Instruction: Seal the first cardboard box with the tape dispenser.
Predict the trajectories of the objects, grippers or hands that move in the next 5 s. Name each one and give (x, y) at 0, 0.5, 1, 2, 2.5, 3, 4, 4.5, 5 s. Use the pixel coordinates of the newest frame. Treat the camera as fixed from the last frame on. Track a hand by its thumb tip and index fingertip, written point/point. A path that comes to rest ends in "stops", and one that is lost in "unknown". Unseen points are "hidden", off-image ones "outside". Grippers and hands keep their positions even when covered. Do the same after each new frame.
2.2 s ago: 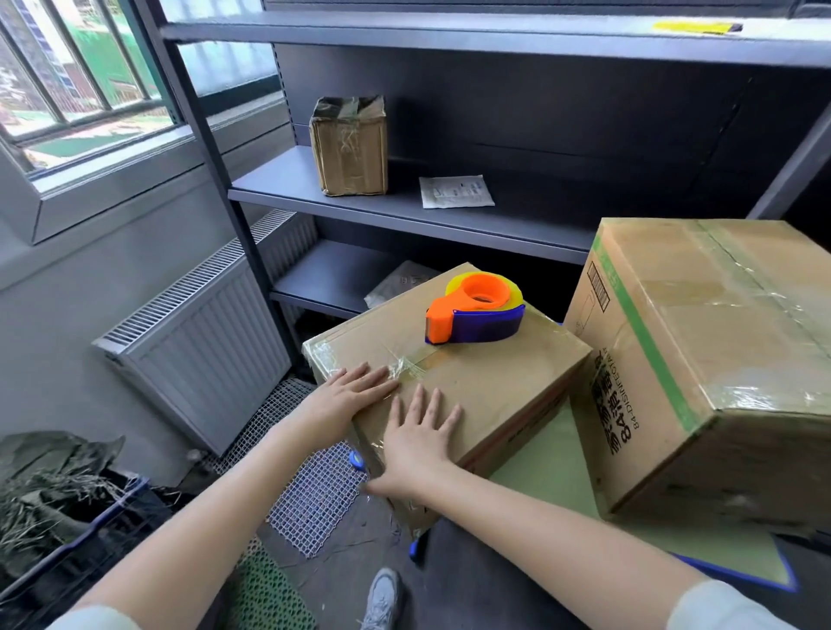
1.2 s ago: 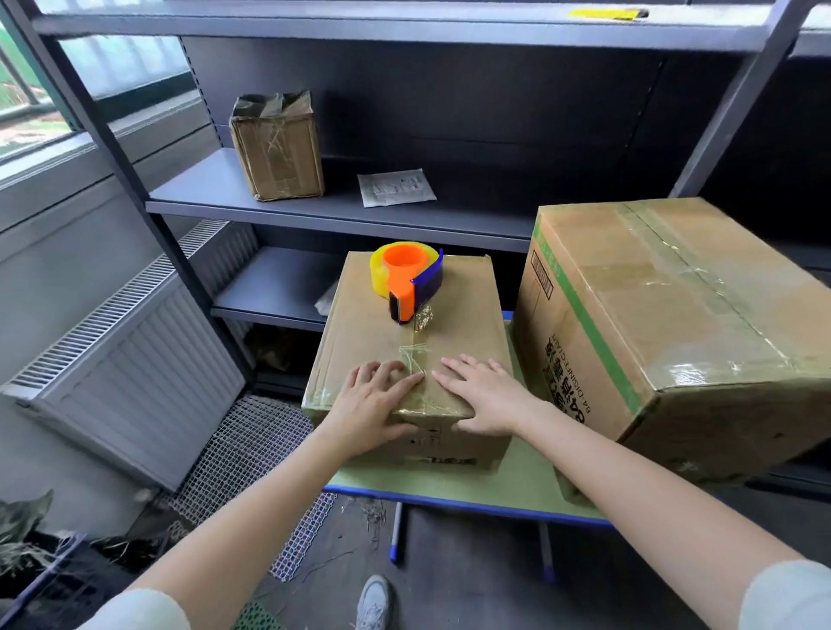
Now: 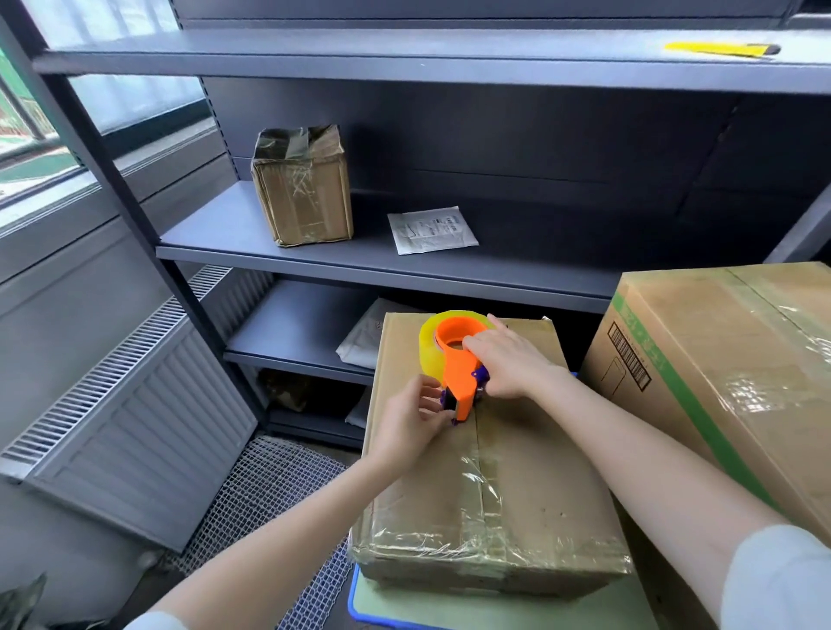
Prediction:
orange and blue tape dispenser: (457, 357) (493, 405) (472, 421) (470, 418) (477, 445) (511, 509) (489, 529) (496, 542) (500, 549)
left hand: (454, 414)/(441, 390) (430, 392)/(431, 399) (408, 402)/(407, 414) (399, 403)/(403, 407) (389, 426)/(391, 431) (345, 482)/(339, 501) (317, 509)/(313, 541) (318, 512)/(317, 548) (348, 525)/(344, 573)
right hand: (484, 379)/(475, 360) (488, 358)/(477, 356) (468, 429)/(450, 362) (468, 421)/(442, 355) (480, 436)/(447, 383) (518, 500)/(474, 443) (470, 520)/(439, 467) (483, 527)/(430, 466) (473, 539)/(436, 477)

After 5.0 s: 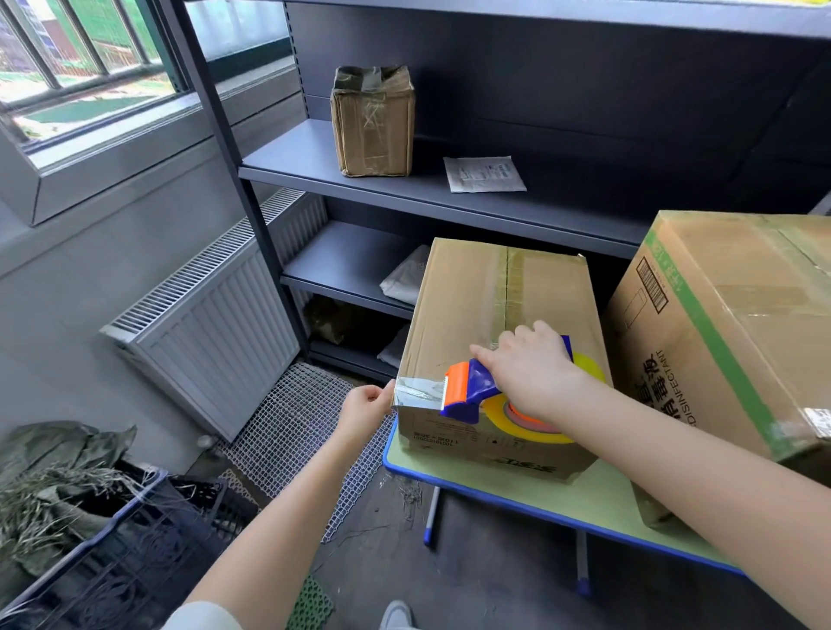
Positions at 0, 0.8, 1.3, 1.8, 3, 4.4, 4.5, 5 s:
medium brown cardboard box: (500, 351) (500, 351) (500, 351) (500, 351) (492, 343) (466, 328) (465, 329) (474, 328)
orange and blue tape dispenser: (518, 391) (523, 388) (485, 365) (489, 369) (604, 397) (555, 382) (575, 395) (646, 424)
left hand: (396, 379)/(390, 411) (416, 374)/(406, 401) (391, 349)/(381, 369) (389, 349)/(386, 366) (436, 410)/(420, 380) (443, 374)/(450, 361) (426, 380)/(444, 360) (496, 411)/(481, 365)
right hand: (499, 381)/(474, 338) (486, 382)/(457, 314) (477, 349)/(437, 298) (482, 327)/(433, 303) (588, 355)/(533, 333) (546, 341)/(498, 316) (568, 354)/(516, 325) (636, 397)/(579, 351)

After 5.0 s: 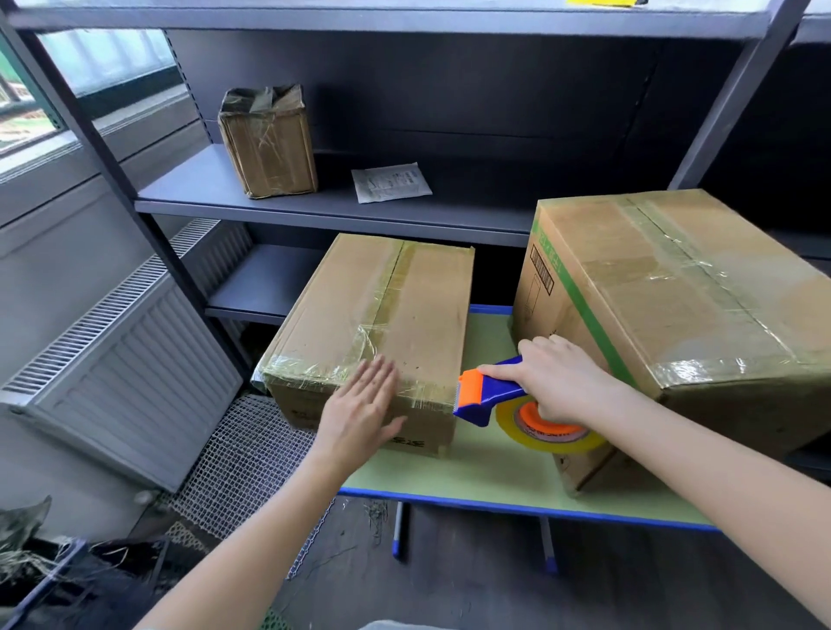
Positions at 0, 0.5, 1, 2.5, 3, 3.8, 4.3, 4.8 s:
medium brown cardboard box: (379, 335) (370, 331) (350, 327) (350, 318) (384, 344) stops
orange and blue tape dispenser: (532, 403) (520, 402) (490, 417) (468, 352) (419, 313) (419, 332) stops
left hand: (404, 413)/(388, 370) (442, 401)/(428, 379) (403, 401)/(391, 375) (416, 402)/(398, 380) (462, 428)/(462, 412) (277, 399)/(276, 386) (278, 404)/(280, 428) (292, 416)/(290, 427)
right hand: (522, 378)/(467, 343) (511, 377)/(463, 340) (485, 394)/(439, 352) (461, 351)/(464, 287) (433, 322)/(399, 285) (334, 399)/(314, 375) (312, 401)/(288, 385) (291, 411)/(270, 384)

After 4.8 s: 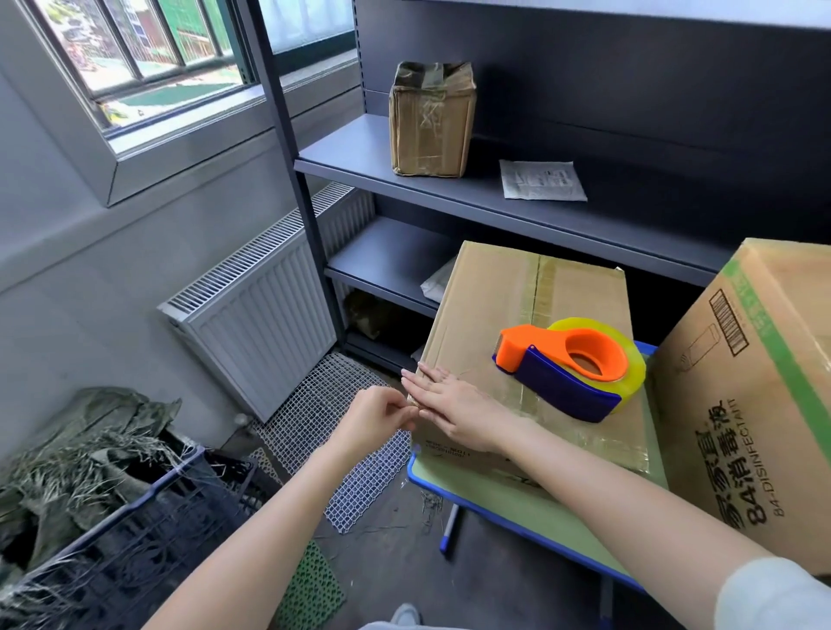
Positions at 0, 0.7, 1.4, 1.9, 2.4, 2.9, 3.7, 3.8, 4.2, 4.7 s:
left hand: (417, 408)/(411, 417) (423, 413)/(407, 379) (500, 431)/(495, 399) (544, 449)/(548, 410) (610, 461)/(612, 443) (634, 466)/(632, 449) (649, 461)/(633, 446) (645, 465)/(634, 449) (626, 463)/(639, 449) (634, 465)/(633, 450)
right hand: (417, 403)/(400, 370) (434, 407)/(419, 359) (532, 428)/(505, 387) (593, 451)/(559, 404) (665, 437)/(642, 405) (651, 456)/(642, 412) (632, 460)/(627, 429) (628, 461)/(622, 425) (637, 467)/(621, 414) (622, 465)/(619, 398)

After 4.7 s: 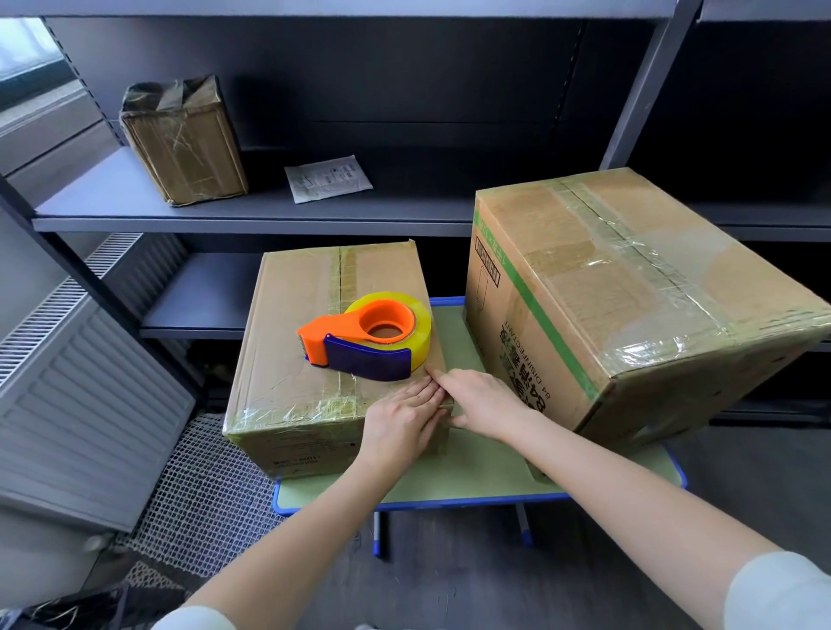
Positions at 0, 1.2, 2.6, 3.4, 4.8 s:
medium brown cardboard box: (340, 355) (346, 357) (346, 377) (354, 384) (355, 385)
orange and blue tape dispenser: (369, 336) (369, 336) (401, 328) (394, 316) (359, 305)
left hand: (443, 408)/(445, 395) (234, 404)/(231, 413) (298, 456)/(308, 425) (248, 408)/(220, 390) (277, 487)/(277, 433)
right hand: (441, 411)/(423, 355) (361, 451)/(363, 420) (343, 474)/(369, 381) (345, 454)/(383, 369) (259, 526)/(282, 424)

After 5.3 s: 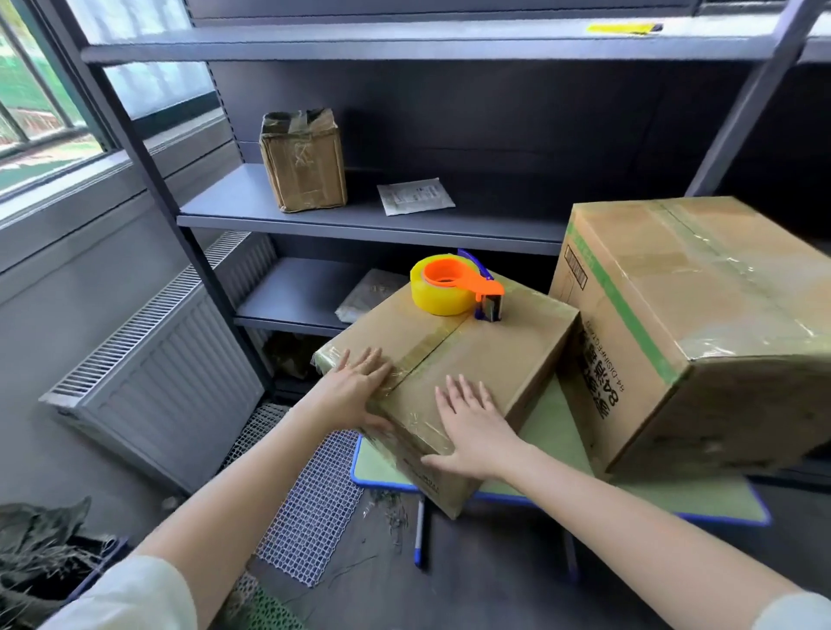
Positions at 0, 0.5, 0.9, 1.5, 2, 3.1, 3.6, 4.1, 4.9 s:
orange and blue tape dispenser: (454, 286) (430, 284) (424, 284) (425, 279) (456, 296) (496, 347) (492, 347) (490, 349) (455, 388)
left hand: (394, 427)/(391, 352) (426, 428)/(397, 363) (448, 392)/(409, 397) (424, 298)/(418, 287) (428, 307)/(440, 306) (439, 317)/(446, 330) (438, 331)/(439, 338) (430, 336)/(429, 334) (353, 369)/(344, 377)
right hand: (420, 457)/(436, 381) (461, 448)/(449, 375) (494, 428)/(475, 366) (490, 372)/(472, 353) (466, 340)/(489, 273) (500, 354)/(496, 301) (505, 345)/(480, 285) (490, 351)/(471, 289) (451, 386)/(421, 317)

